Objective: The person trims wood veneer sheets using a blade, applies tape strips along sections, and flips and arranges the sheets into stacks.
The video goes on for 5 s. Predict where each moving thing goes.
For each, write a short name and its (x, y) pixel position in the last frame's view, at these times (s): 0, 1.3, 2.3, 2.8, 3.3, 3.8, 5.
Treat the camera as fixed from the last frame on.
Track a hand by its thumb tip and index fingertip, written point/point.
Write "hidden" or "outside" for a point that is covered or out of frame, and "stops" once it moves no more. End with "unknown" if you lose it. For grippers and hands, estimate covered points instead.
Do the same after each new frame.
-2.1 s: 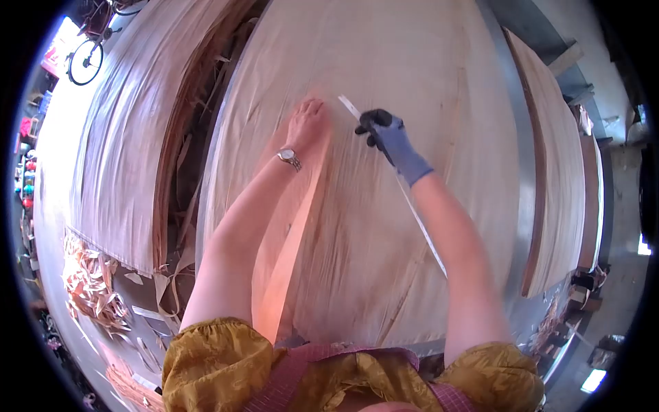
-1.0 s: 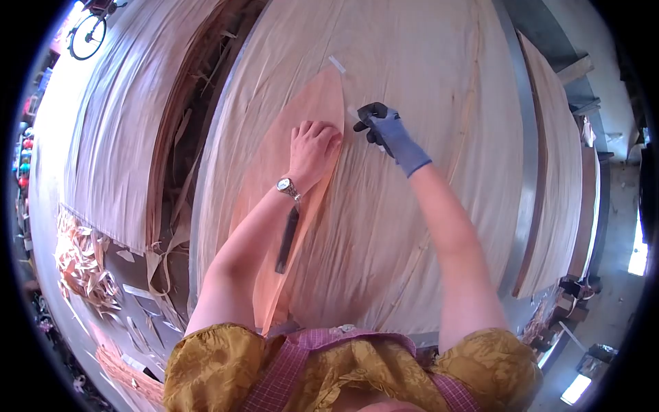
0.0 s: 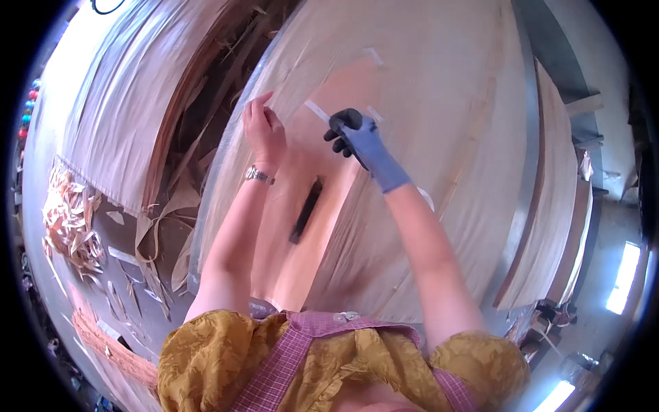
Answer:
white tape strip: (396, 177) (402, 249) (287, 281) (283, 269) (286, 257) (280, 243) (347, 289)
left hand: (275, 110)/(279, 94) (334, 253)/(336, 235) (229, 300)/(215, 292) (228, 293)/(217, 282) (234, 293)/(226, 283) (245, 227)/(241, 208) (315, 294)/(330, 281)
right hand: (339, 123)/(337, 123) (345, 229)/(351, 229) (233, 284)/(233, 283) (235, 280)/(238, 278) (248, 273)/(253, 265) (258, 204)/(261, 203) (340, 268)/(351, 262)

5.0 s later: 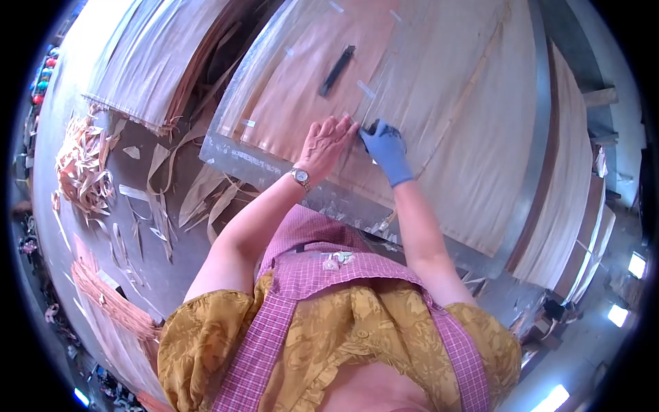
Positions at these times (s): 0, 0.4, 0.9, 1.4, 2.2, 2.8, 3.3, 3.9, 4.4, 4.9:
white tape strip: (371, 158) (343, 160) hidden hidden hidden hidden hidden hidden hidden hidden
black blade knife: (337, 70) (337, 70) (337, 70) (337, 70) (352, 103) (359, 203) (409, 205) hidden hidden (104, 115)
long bamboo stick: (463, 95) (463, 95) (463, 95) (463, 95) (463, 95) (463, 95) (451, 57) outside (143, 52) (125, 45)
left hand: (338, 145)/(356, 124) (332, 137)/(343, 118) (334, 195)/(335, 168) (354, 104)/(353, 86) (360, 93)/(354, 88) (348, 216)/(348, 198) (168, 247)/(168, 243) (155, 270)/(157, 271) (94, 240)/(95, 239) (72, 192)/(74, 192)
right hand: (365, 130)/(375, 127) (351, 166)/(350, 167) (346, 165)/(353, 158) (416, 247)/(412, 244) (442, 264)/(442, 268) (355, 217)/(359, 199) (400, 199)/(408, 201) (182, 102)/(188, 103) (124, 147)/(125, 152) (104, 123)/(105, 126)

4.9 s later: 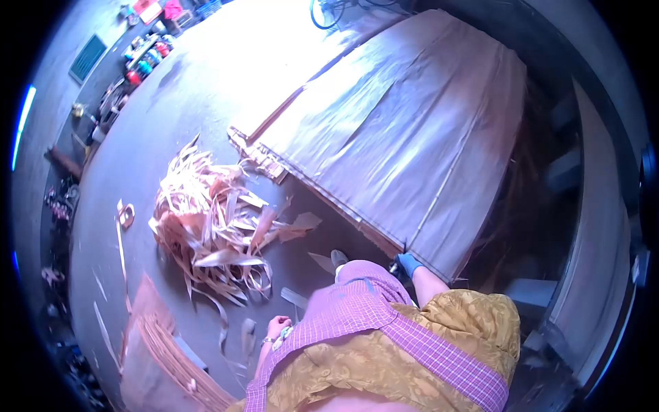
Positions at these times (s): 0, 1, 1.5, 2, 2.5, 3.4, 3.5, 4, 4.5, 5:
black blade knife: (404, 250) (301, 124) (245, 103) (222, 103) (217, 124) hidden hidden hidden hidden hidden
long bamboo stick: (447, 175) (336, 57) (274, 56) (255, 57) (254, 73) (372, 113) stops
left hand: (289, 319)/(286, 316) (206, 133)/(207, 133) (184, 119)/(185, 121) (182, 107)/(179, 113) (179, 107)/(180, 111) (170, 114)/(172, 116) (171, 116)/(173, 117) (174, 117)/(176, 120) (185, 79)/(187, 82) (209, 38)/(209, 40)
right hand: (394, 257)/(392, 260) (297, 122)/(296, 128) (244, 101)/(243, 107) (221, 101)/(218, 106) (217, 121)/(215, 125) (182, 123)/(190, 133) (178, 135)/(186, 144) (187, 143)/(194, 149) (224, 102)/(223, 110) (237, 59)/(236, 64)

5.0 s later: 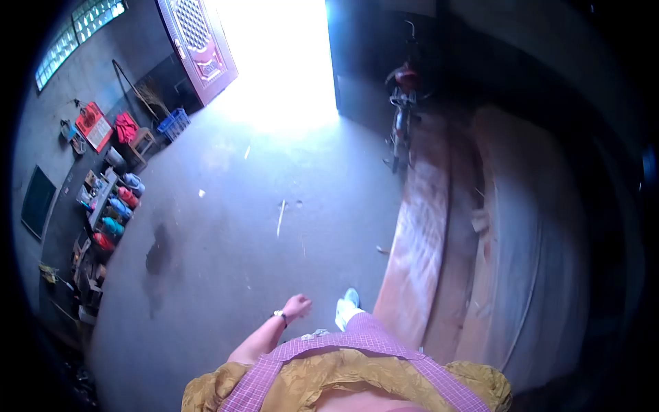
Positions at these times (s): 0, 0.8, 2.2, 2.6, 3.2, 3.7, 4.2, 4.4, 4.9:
red bicycle: (403, 103) (403, 103) (407, 83) (404, 88) (406, 88) (403, 90) (398, 90) stops
left hand: (309, 304)/(310, 306) (291, 135)/(290, 139) (396, 16)/(395, 14) (381, 26)/(380, 26) (381, 29)/(380, 29) (384, 30)/(382, 30) (381, 26)/(380, 26) (382, 28)/(382, 28) (400, 35)/(400, 36)
right hand: (413, 340)/(412, 346) (392, 153)/(390, 158) (405, 100)/(411, 106) (403, 107)/(408, 110) (404, 99)/(404, 109) (402, 98)/(399, 106) (411, 106)/(405, 116) (407, 105)/(400, 110) (395, 102)/(388, 103)

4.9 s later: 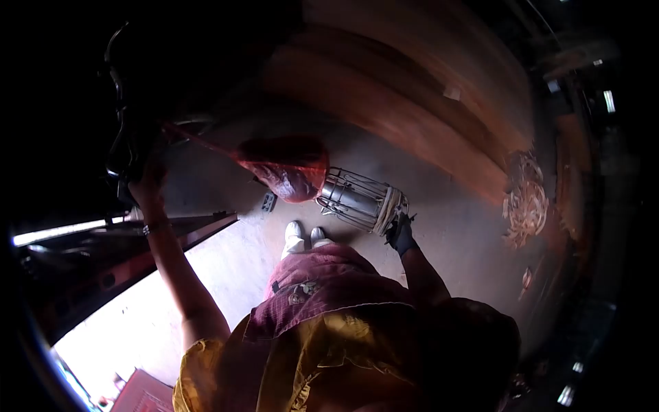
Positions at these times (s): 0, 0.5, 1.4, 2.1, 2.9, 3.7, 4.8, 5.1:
black blade knife: hidden hidden (476, 255) (499, 212) (478, 154) (479, 162) (468, 185) hidden
red bicycle: (263, 165) (259, 168) (294, 198) stops
folded pinkish veneer sheets: (396, 115) (396, 115) (396, 115) (396, 115) (396, 115) (458, 156) (442, 156) (445, 156)
left hand: (151, 164)/(151, 164) (159, 157)/(155, 154) (423, 190)/(418, 181) (471, 170)/(470, 167) (447, 157)/(451, 149) (439, 133)/(444, 125) (435, 156)/(437, 144) (433, 147)/(438, 137)
right hand: (406, 211)/(393, 217) (414, 228)/(403, 229) (475, 258)/(472, 259) (501, 215)/(498, 217) (479, 159)/(481, 149) (482, 163)/(483, 161) (471, 185)/(471, 179) (475, 179)/(479, 172)

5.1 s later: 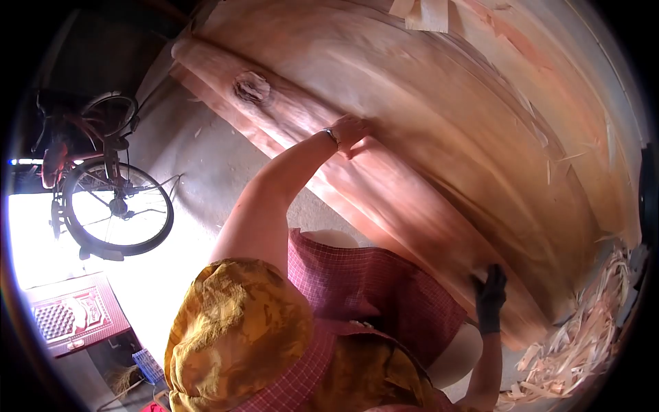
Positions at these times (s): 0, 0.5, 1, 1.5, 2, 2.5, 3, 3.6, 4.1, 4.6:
black blade knife: hidden hidden hidden hidden hidden hidden (496, 208) (481, 257) (505, 274) (477, 294)
folded pinkish veneer sheets: (366, 180) (356, 184) (328, 199) (327, 208) (322, 205) (369, 237) stops
wide tan veneer sheet: (427, 134) (427, 134) (427, 134) (427, 134) (427, 134) (377, 154) (387, 154) (496, 207) (575, 276) (570, 274)
left hand: (356, 152)/(374, 127) (342, 162)/(352, 147) (294, 169)/(298, 157) (301, 187)/(312, 177) (294, 187)/(301, 176) (340, 119)/(341, 129) (337, 89)/(336, 100) (317, 108)/(317, 114) (322, 107)/(327, 108) (311, 134)/(304, 137)
right hand: (472, 282)/(492, 266) (479, 277)/(496, 258) (431, 273)/(441, 261) (444, 283)/(452, 275) (439, 281)/(444, 269) (460, 266)/(468, 253) (503, 218)/(508, 205) (487, 266)/(493, 258) (511, 285)/(516, 273) (477, 301)/(484, 292)

